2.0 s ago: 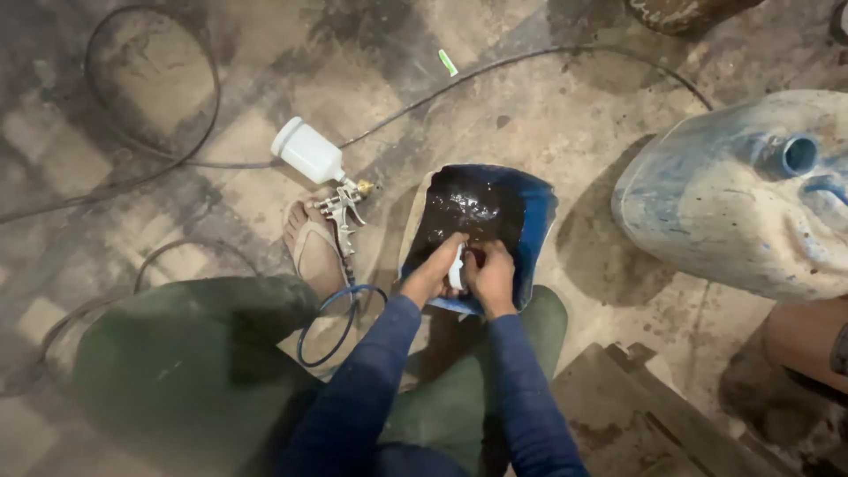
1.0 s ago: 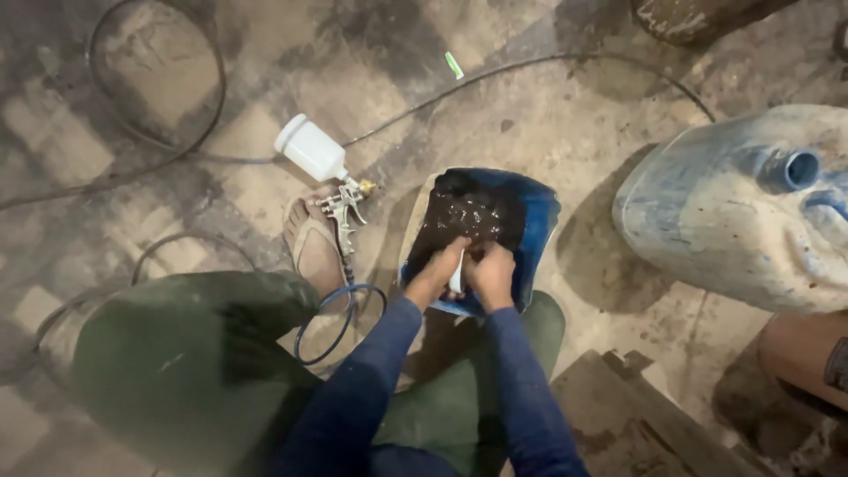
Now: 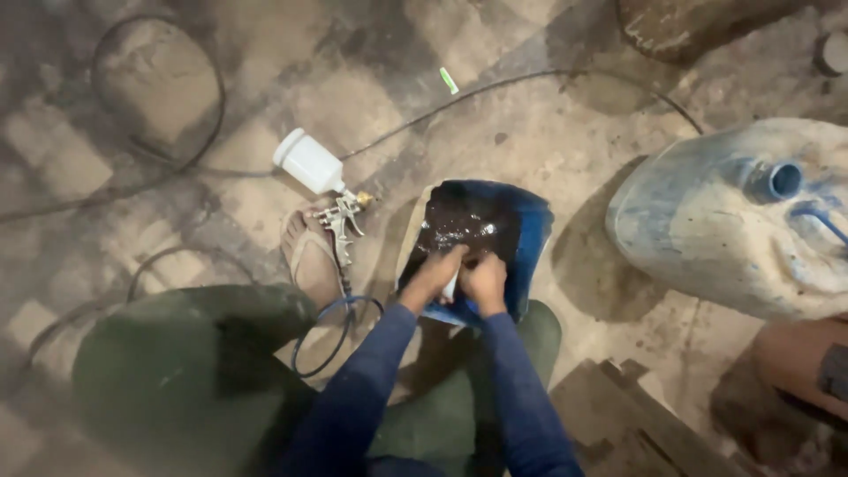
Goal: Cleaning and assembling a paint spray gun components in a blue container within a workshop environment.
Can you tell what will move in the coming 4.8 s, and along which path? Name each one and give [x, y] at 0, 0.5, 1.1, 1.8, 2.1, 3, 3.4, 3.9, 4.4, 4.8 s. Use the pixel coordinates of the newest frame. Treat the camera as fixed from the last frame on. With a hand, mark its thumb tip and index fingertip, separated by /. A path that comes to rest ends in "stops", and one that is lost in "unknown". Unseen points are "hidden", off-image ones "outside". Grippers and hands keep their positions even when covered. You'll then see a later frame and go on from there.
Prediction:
white round plastic lid: [450, 284] [450, 260] [450, 268] [452, 269] [451, 270] [450, 264] [447, 260] [447, 265] [447, 261] [444, 258]
left hand: [463, 244]/[461, 276] [443, 230]/[462, 251] [449, 235]/[461, 258] [446, 237]/[464, 260] [450, 236]/[465, 258] [447, 233]/[465, 247] [441, 227]/[455, 244] [444, 232]/[460, 254] [444, 228]/[462, 244] [443, 223]/[460, 241]
right hand: [463, 259]/[467, 257] [474, 260]/[478, 253] [465, 257]/[467, 246] [464, 258]/[468, 250] [460, 250]/[460, 240] [461, 266]/[467, 257] [472, 261]/[483, 261] [457, 252]/[461, 245] [456, 239]/[460, 231] [455, 239]/[461, 237]

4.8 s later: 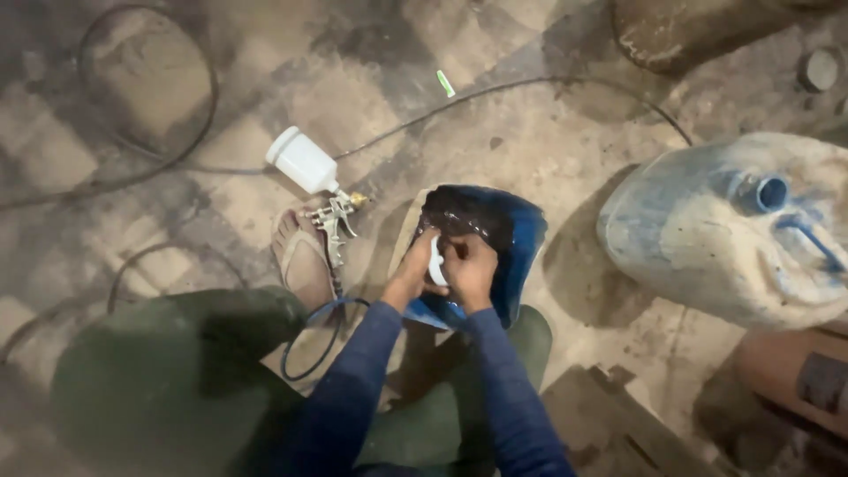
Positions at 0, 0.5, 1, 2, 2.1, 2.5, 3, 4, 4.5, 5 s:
white round plastic lid: [436, 262] [435, 259] [440, 267] [446, 272] [447, 273] [450, 273] [452, 270] [440, 268] [445, 270] [444, 281]
left hand: [435, 227]/[451, 245] [429, 229]/[443, 243] [438, 236]/[443, 244] [443, 240]/[448, 246] [445, 241]/[451, 245] [451, 243]/[456, 241] [449, 241]/[457, 238] [438, 237]/[456, 253] [442, 236]/[461, 252] [447, 244]/[464, 268]
right hand: [448, 243]/[453, 242] [465, 269]/[468, 268] [449, 263]/[458, 256] [448, 261]/[457, 257] [450, 257]/[456, 254] [452, 257]/[458, 252] [453, 258]/[459, 251] [451, 251]/[454, 240] [455, 251]/[459, 239] [456, 264]/[458, 252]

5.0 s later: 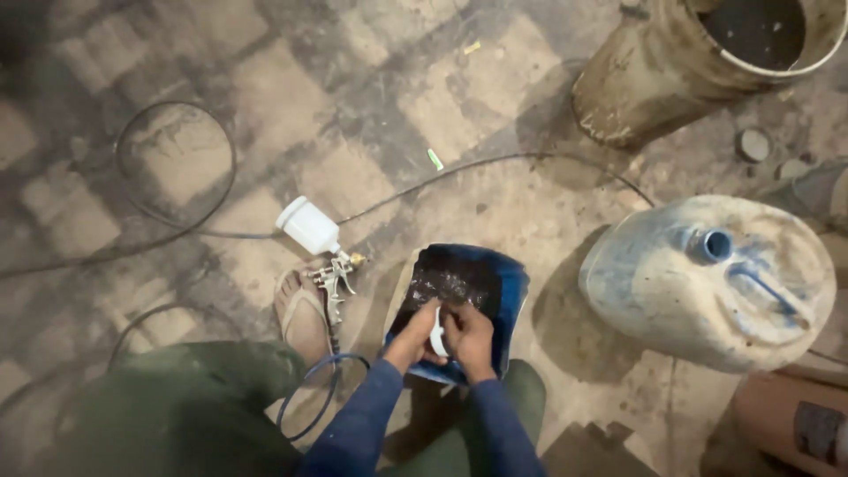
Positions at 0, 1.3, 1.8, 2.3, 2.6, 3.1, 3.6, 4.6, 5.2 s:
white round plastic lid: [437, 334] [461, 314] [458, 323] [458, 319] [440, 329] [430, 304] [432, 312] [438, 315] [443, 320]
left hand: [439, 298]/[455, 321] [468, 312]/[460, 294] [464, 321]/[455, 305] [465, 318]/[456, 295] [438, 298]/[448, 319] [414, 284]/[431, 277] [425, 286]/[434, 283] [440, 283]/[441, 286] [450, 291]/[445, 288]
right hand: [448, 316]/[450, 305] [458, 314]/[451, 316] [458, 319]/[454, 318] [457, 316]/[450, 319] [448, 315]/[451, 308] [465, 305]/[475, 299] [445, 303]/[454, 303] [451, 306]/[458, 299] [444, 311]/[450, 310]

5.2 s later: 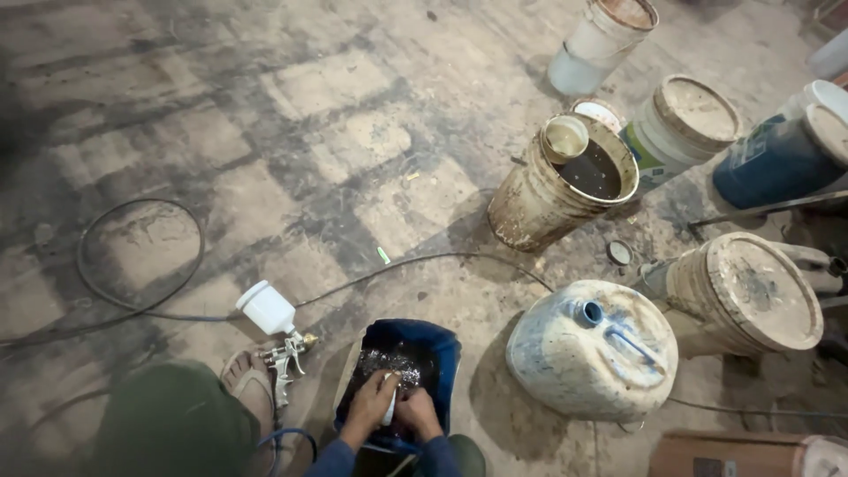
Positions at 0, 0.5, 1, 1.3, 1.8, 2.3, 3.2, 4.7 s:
white round plastic lid: [390, 404] [392, 410] [382, 387] [379, 399] [397, 416] [399, 417] [382, 400] [385, 401]
left hand: [396, 373]/[392, 373] [395, 374]/[405, 390] [398, 383]/[377, 371] [386, 376]/[373, 377] [407, 383]/[407, 390] [402, 380]/[417, 397] [370, 373]/[386, 383] [373, 378]/[387, 377]
right hand: [391, 396]/[396, 396] [398, 389]/[405, 386] [405, 395]/[415, 383] [393, 397]/[397, 382] [403, 400]/[408, 389] [404, 398]/[404, 386] [406, 406]/[416, 401] [410, 407]/[418, 406]

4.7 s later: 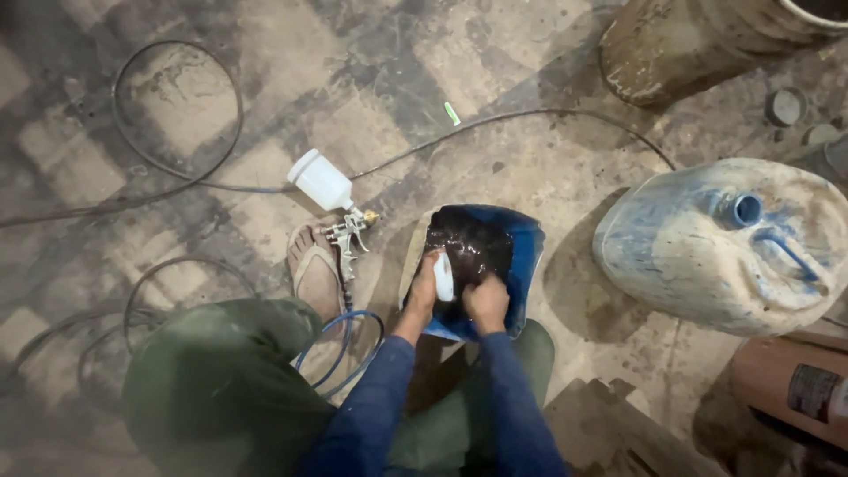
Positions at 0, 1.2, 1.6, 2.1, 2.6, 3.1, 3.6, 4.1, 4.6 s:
white round plastic lid: [444, 277] [443, 307] [445, 289] [443, 286] [447, 288] [451, 299] [442, 289] [444, 293] [453, 280]
left hand: [431, 255]/[446, 254] [438, 272]/[448, 274] [436, 265]/[447, 267] [435, 266]/[447, 279] [444, 269]/[446, 266] [450, 278]/[451, 274] [436, 260]/[439, 260] [447, 260]/[457, 274] [450, 269]/[458, 262]
right hand: [468, 283]/[476, 281] [452, 286]/[457, 281] [466, 271]/[471, 266] [460, 287]/[469, 280] [450, 299]/[460, 295] [453, 294]/[462, 291] [461, 289]/[466, 285] [458, 278]/[461, 266] [446, 304]/[442, 309]

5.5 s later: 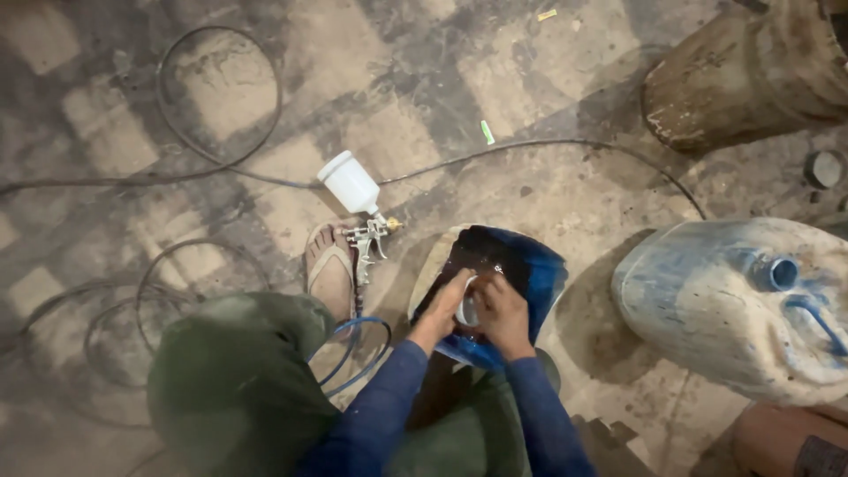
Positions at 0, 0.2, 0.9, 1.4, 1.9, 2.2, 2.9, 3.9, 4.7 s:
left hand: [467, 271]/[480, 282] [470, 274]/[479, 282] [454, 264]/[469, 270] [461, 275]/[470, 272] [465, 281]/[471, 280] [469, 279]/[473, 277] [467, 278]/[472, 280] [457, 271]/[472, 286] [467, 277]/[476, 300]
right hand: [474, 297]/[473, 286] [480, 296]/[481, 288] [485, 298]/[491, 292] [473, 297]/[481, 296] [474, 297]/[482, 300] [472, 300]/[478, 299] [474, 307]/[474, 310] [501, 293]/[510, 292] [476, 293]/[481, 288]

